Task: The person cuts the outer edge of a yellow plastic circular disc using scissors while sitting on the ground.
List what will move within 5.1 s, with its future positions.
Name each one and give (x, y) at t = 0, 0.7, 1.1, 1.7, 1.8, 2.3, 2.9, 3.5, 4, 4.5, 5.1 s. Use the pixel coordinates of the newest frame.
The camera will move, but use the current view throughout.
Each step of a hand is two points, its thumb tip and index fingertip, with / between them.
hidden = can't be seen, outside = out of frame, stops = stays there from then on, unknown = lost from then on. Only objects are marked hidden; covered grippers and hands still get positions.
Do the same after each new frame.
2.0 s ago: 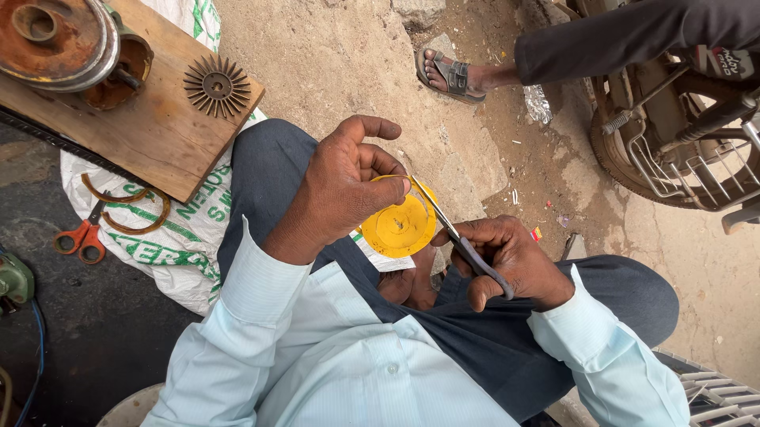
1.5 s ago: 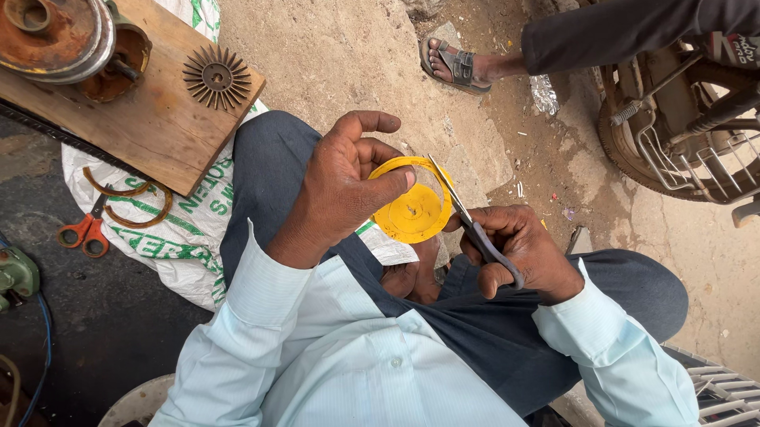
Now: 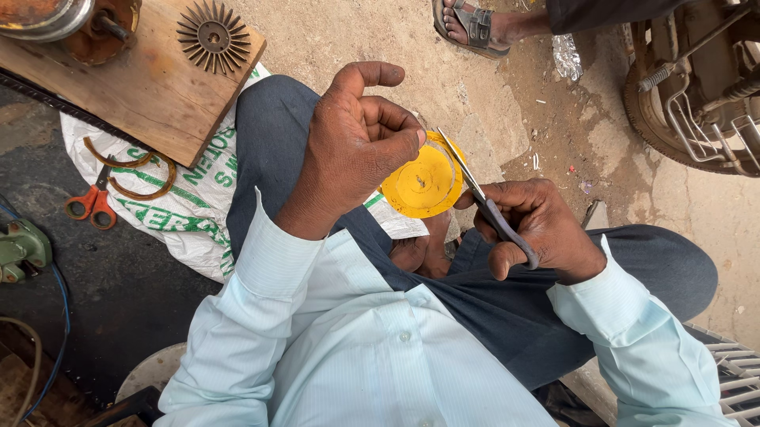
yellow plastic disc: (423, 177) (421, 182) (419, 178) (421, 183) (422, 180) (422, 175) (427, 163) (423, 161) (423, 164) stops
left hand: (417, 133)/(397, 74) (419, 136)/(405, 77) (416, 136)/(406, 77) (422, 142)/(412, 85) (423, 144)/(415, 86) (429, 137)/(422, 77) (436, 133)/(424, 70) (430, 126)/(415, 67) (433, 128)/(420, 66) (431, 127)/(417, 67) (432, 132)/(419, 73)
right hand: (501, 273)/(462, 207) (496, 276)/(458, 201) (488, 277)/(453, 203) (489, 280)/(450, 203) (491, 277)/(450, 200) (491, 276)/(450, 209) (497, 261)/(455, 199) (487, 270)/(457, 198) (485, 269)/(456, 198) (495, 266)/(455, 201) (494, 266)/(453, 200)

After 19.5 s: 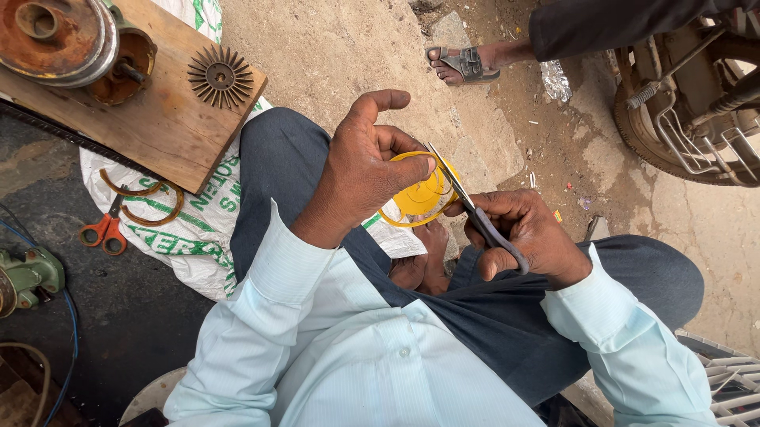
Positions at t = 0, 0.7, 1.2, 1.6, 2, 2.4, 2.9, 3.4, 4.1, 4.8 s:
left hand: (425, 165)/(406, 106) (416, 157)/(394, 106) (417, 158)/(400, 105) (419, 161)/(403, 107) (421, 162)/(406, 107) (421, 157)/(403, 101) (418, 157)/(395, 99) (417, 155)/(391, 99) (417, 150)/(394, 97) (418, 152)/(397, 97)

